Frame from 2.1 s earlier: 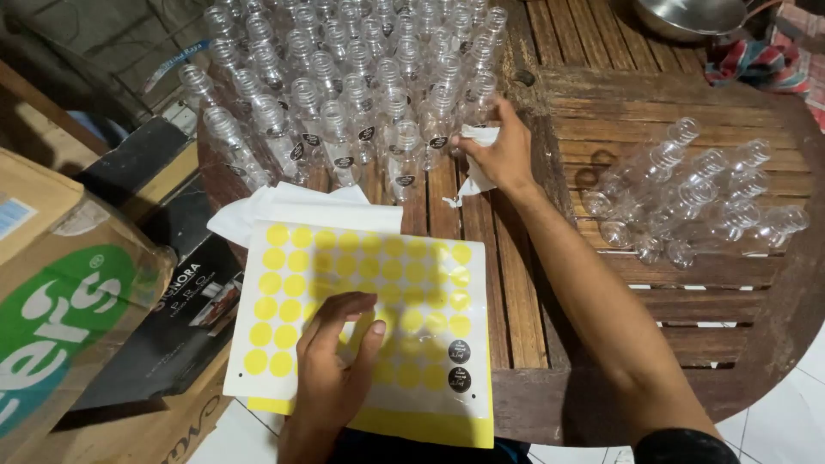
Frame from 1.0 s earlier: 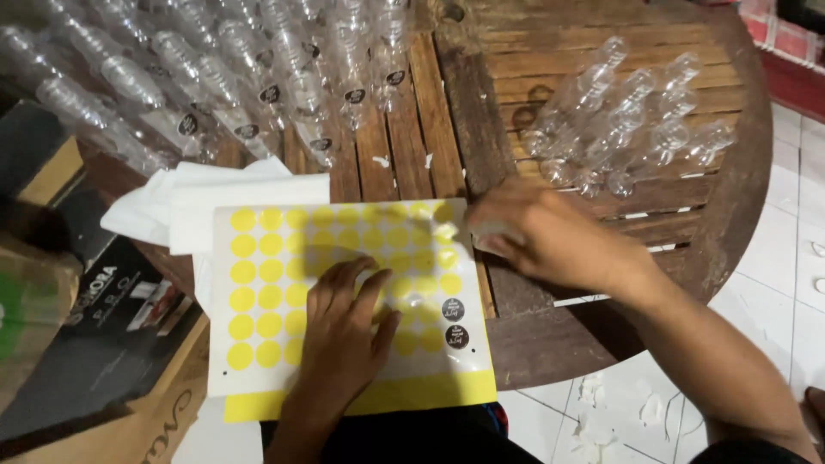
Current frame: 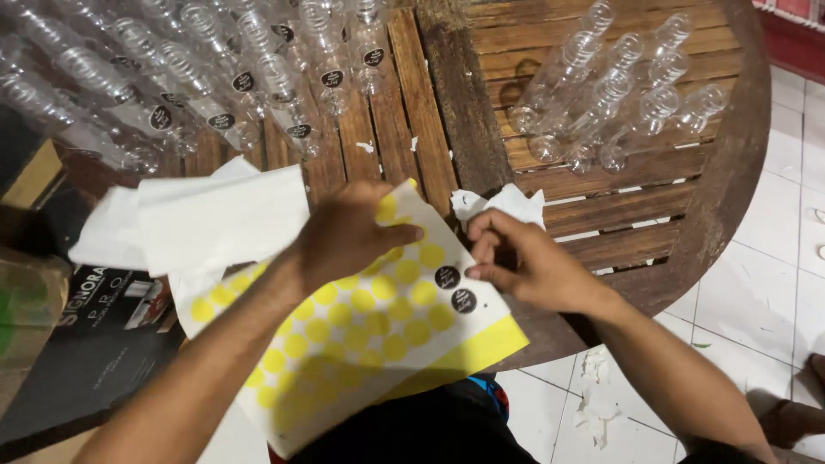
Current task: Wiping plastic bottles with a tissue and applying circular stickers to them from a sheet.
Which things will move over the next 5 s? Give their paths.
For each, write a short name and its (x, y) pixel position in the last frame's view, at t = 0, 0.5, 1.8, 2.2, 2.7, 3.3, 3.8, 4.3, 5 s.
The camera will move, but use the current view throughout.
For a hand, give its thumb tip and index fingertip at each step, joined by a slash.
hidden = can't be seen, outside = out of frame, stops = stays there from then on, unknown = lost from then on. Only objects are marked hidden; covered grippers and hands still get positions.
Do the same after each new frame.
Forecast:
yellow and white sticker sheet: (351, 322) (411, 318) (428, 328) (429, 326) (381, 326) (348, 330) (357, 314) (340, 311) (319, 267)
round black sticker: (447, 277) (455, 229) (430, 242) (430, 249) (442, 218) (443, 212) (464, 210) (476, 257) (455, 254)
left hand: (420, 234)/(396, 214) (434, 202)/(399, 125) (416, 258)/(418, 254) (421, 259)/(420, 249) (369, 234)/(365, 200) (380, 223)/(405, 208) (325, 281)/(274, 251) (214, 348)/(194, 303) (429, 235)/(421, 247)
right hand: (469, 278)/(468, 243) (468, 207)/(463, 208) (416, 261)/(435, 262) (422, 264)/(447, 263) (462, 227)/(487, 226) (454, 210)/(474, 226) (462, 188)/(460, 183) (448, 239)/(433, 206) (433, 232)/(428, 199)

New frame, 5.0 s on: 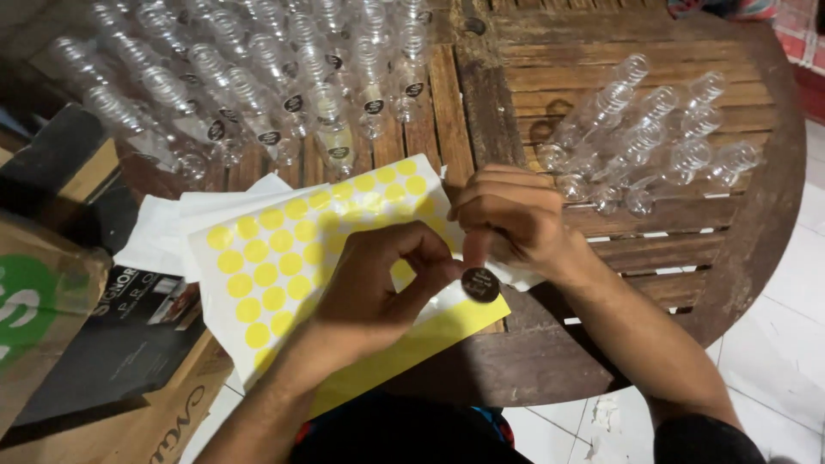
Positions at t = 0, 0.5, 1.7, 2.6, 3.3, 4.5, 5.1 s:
round black sticker: (480, 285) (475, 231) (728, 97) (582, 125) (518, 162) (467, 186) (466, 189)
clear plastic bottle: (580, 129) (580, 129) (580, 129) (470, 120) (453, 150) (459, 174) (457, 176)
left hand: (459, 265)/(450, 275) (476, 239)/(469, 251) (561, 169)/(571, 109) (446, 159)/(489, 125) (457, 178)/(466, 149) (446, 176)/(469, 168) (442, 178)/(466, 158)
right hand: (465, 263)/(460, 230) (471, 203)/(485, 196) (777, 85)/(819, 79) (599, 123)/(634, 91) (537, 154)/(553, 138) (483, 178)/(530, 160) (481, 182)/(527, 166)

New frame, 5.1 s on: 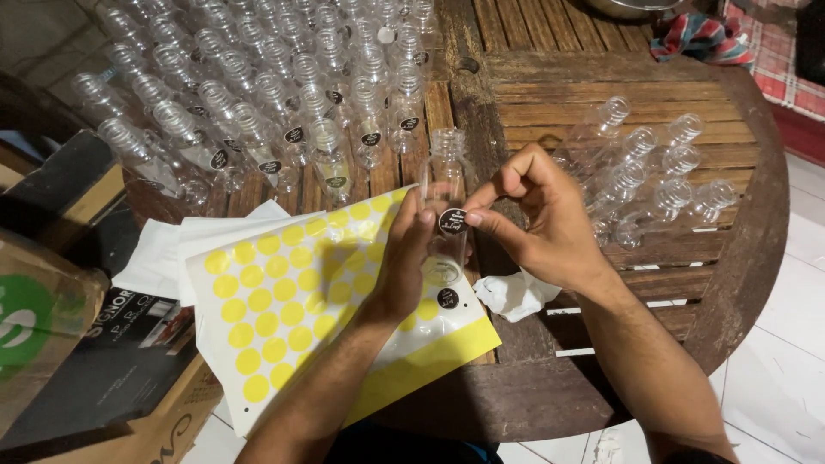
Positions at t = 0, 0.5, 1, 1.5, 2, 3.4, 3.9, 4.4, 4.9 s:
round black sticker: (452, 222) (453, 221) (450, 219) (448, 218) (448, 219) (446, 220) (445, 222) (442, 218) (425, 213)
clear plastic bottle: (445, 209) (444, 208) (443, 209) (443, 209) (443, 210) (443, 210) (440, 211) (438, 206) (422, 206)
left hand: (429, 211)/(454, 191) (437, 217)/(454, 191) (448, 221)/(447, 189) (453, 224)/(445, 189) (452, 224)/(444, 190) (446, 221)/(445, 193) (445, 221)/(448, 205) (441, 219)/(442, 193) (422, 214)/(432, 192)
right hand: (467, 215)/(509, 201) (466, 216)/(505, 202) (463, 215)/(500, 204) (462, 216)/(497, 204) (462, 214)/(498, 205) (463, 222)/(494, 205) (465, 226)/(482, 181) (471, 216)/(484, 171) (474, 198)/(493, 163)

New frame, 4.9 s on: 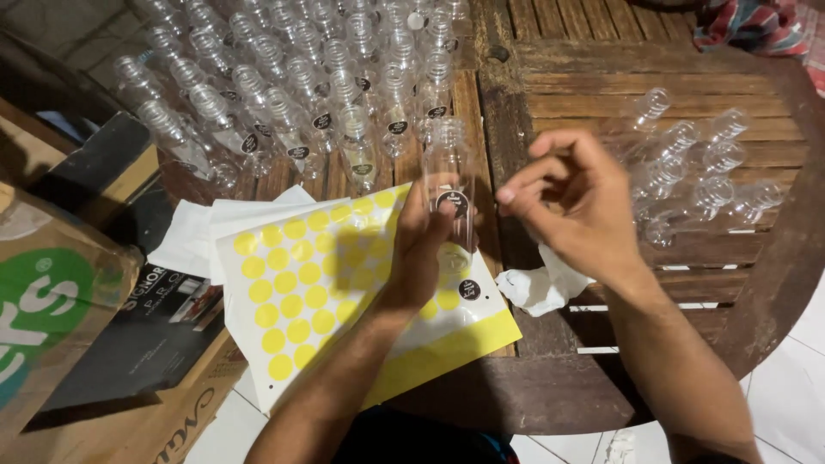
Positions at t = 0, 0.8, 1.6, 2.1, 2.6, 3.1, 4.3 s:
crumpled white tissue: (544, 284) (544, 284) (511, 273) (393, 326) (396, 286) (409, 215) (410, 279)
round black sticker: (452, 204) (454, 222) (389, 225) (410, 238) (411, 257) (412, 277) (379, 307)
clear plastic bottle: (450, 196) (454, 209) (393, 221) (411, 232) (409, 264) (415, 278) (384, 287)
left hand: (451, 204)/(459, 182) (423, 202)/(461, 196) (398, 225)/(413, 210) (376, 229)/(412, 213) (378, 251)/(429, 239) (384, 261)/(431, 251) (356, 287)/(402, 248)
right hand: (503, 190)/(525, 155) (477, 231)/(500, 188) (537, 289)/(516, 275) (403, 355)/(383, 322) (416, 288)/(408, 312) (444, 233)/(422, 199) (428, 259)/(419, 265)

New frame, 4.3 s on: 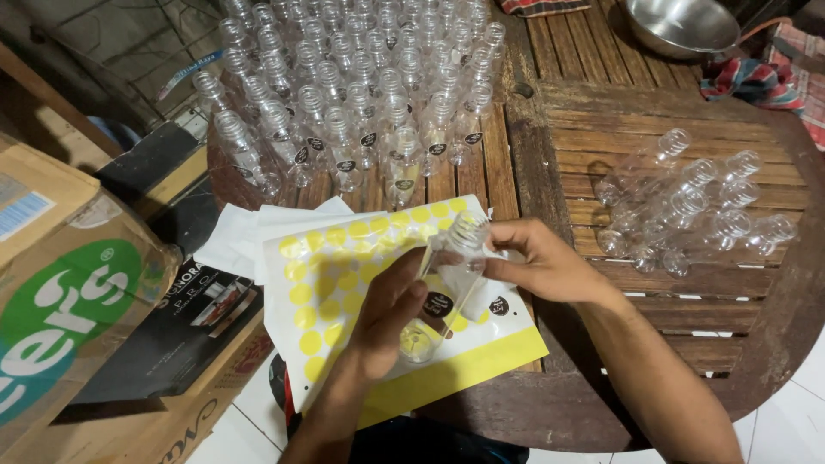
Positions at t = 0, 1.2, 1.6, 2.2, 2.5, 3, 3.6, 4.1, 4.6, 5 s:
crumpled white tissue: (474, 277) (470, 240) (453, 254) (481, 258) (473, 257) (471, 253) (476, 236) (430, 294) (427, 294) (415, 296)
round black sticker: (437, 304) (349, 263) (365, 269) (375, 282) (374, 284) (412, 304) (416, 294) (389, 394) (412, 372) (414, 383)
clear plastic bottle: (442, 286) (365, 265) (377, 258) (380, 262) (380, 264) (417, 277) (425, 264) (400, 373) (412, 355) (412, 359)
left hand: (423, 283)/(455, 253) (332, 247)/(385, 221) (336, 253)/(384, 226) (338, 263)/(388, 233) (345, 265)/(378, 283) (404, 282)/(423, 248) (407, 273)/(425, 230) (386, 382)/(389, 340) (413, 357)/(414, 335) (416, 368)/(409, 341)
right hand: (477, 265)/(467, 270) (524, 195)/(518, 207) (474, 279)/(461, 215) (510, 225)/(499, 235) (502, 220)/(495, 226) (488, 231)/(478, 225) (506, 243)/(503, 212) (476, 338)/(456, 317) (449, 281)/(441, 275) (432, 274)/(429, 247)

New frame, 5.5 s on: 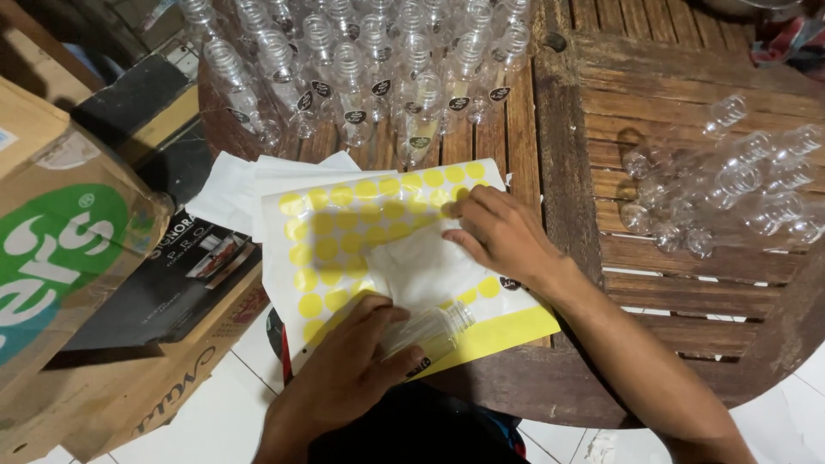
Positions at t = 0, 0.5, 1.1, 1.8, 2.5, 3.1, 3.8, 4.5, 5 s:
crumpled white tissue: (425, 268) (414, 267) (426, 279) (447, 243) (493, 251) (515, 264) (499, 264) (499, 221) (450, 310)
round black sticker: (418, 366) (438, 358) (436, 354) (435, 328) (388, 314) (398, 298) (442, 326) (420, 290) (431, 237)
clear plastic bottle: (415, 340) (431, 333) (432, 330) (433, 303) (397, 298) (417, 282) (447, 304) (419, 274) (437, 231)
left hand: (420, 353)/(410, 319) (442, 345)/(419, 296) (440, 342)/(421, 289) (430, 313)/(443, 257) (378, 303)/(415, 244) (399, 294)/(442, 260) (439, 322)/(455, 265) (413, 289)/(428, 237) (412, 231)/(446, 214)
right hand: (447, 234)/(448, 214) (432, 258)/(435, 243) (455, 266)/(440, 254) (468, 273)/(449, 238) (502, 248)/(500, 241) (499, 256)/(487, 206) (510, 235)/(514, 241) (525, 208)/(528, 195) (460, 336)/(434, 318)

